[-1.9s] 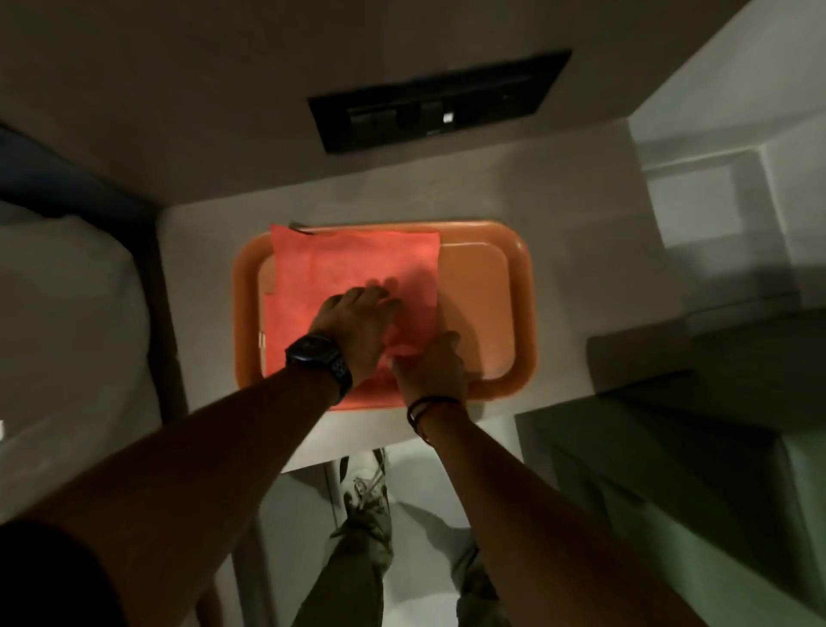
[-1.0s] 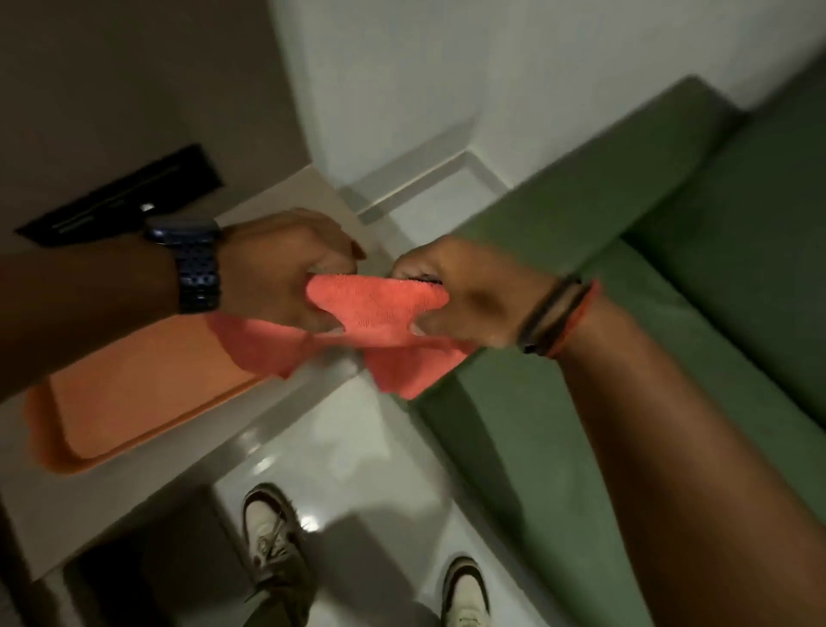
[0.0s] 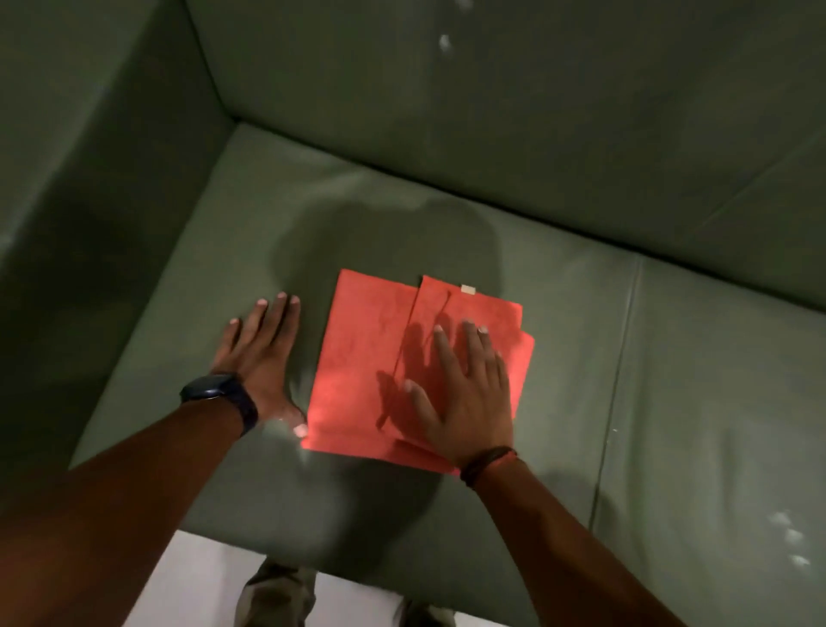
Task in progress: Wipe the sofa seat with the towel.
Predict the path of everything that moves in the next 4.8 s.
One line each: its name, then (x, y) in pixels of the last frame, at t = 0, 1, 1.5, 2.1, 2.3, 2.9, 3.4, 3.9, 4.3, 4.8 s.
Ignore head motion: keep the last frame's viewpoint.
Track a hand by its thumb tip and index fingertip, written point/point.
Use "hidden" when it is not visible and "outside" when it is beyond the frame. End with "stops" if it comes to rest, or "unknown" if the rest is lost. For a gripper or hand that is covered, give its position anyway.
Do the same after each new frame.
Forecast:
coral red towel: (413, 372) (387, 395) (448, 361) (444, 37) (453, 19) (476, 21) (608, 69) (606, 438) (594, 444) (823, 544)
left hand: (305, 440)/(290, 300) (295, 412)/(270, 330) (397, 358)/(383, 345) (382, 28)/outside (369, 81)/outside (429, 63)/outside outside (594, 548)/(542, 452) (642, 481)/(572, 394) outside/(789, 493)
right hand: (409, 384)/(437, 333) (446, 461)/(448, 430) (478, 311)/(463, 292) (429, 11)/outside outside (437, 3)/outside outside (629, 510)/(625, 460) (585, 437)/(597, 388) (815, 537)/outside

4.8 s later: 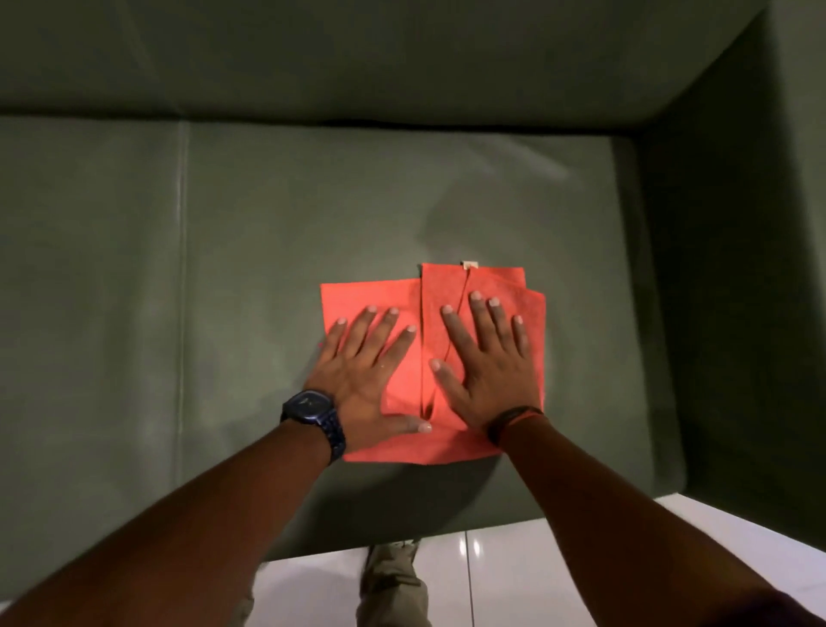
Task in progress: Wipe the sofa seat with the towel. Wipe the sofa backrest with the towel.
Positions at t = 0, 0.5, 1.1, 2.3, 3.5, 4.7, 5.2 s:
coral red towel: (434, 366) (421, 346) (384, 363) (439, 66) outside outside outside
left hand: (426, 428)/(405, 329) (398, 403)/(367, 311) (444, 526)/(425, 408) outside outside outside outside
right hand: (440, 361)/(454, 307) (414, 340)/(442, 284) (461, 431)/(453, 417) outside outside outside outside

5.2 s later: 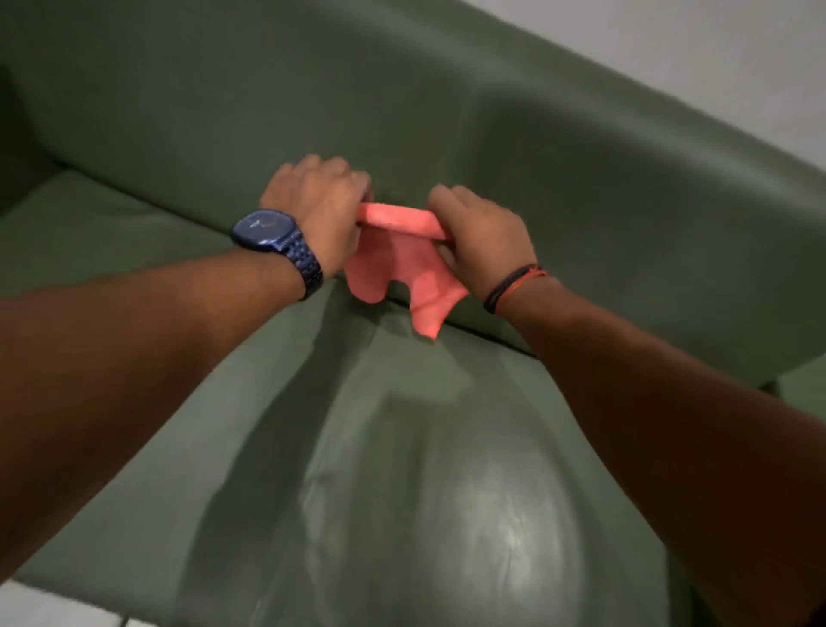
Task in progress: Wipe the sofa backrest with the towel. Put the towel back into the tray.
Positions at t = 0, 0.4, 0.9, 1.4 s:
coral red towel: (403, 259) outside hidden outside
left hand: (347, 213)/(361, 199) outside unknown
right hand: (437, 240)/(437, 215) outside unknown

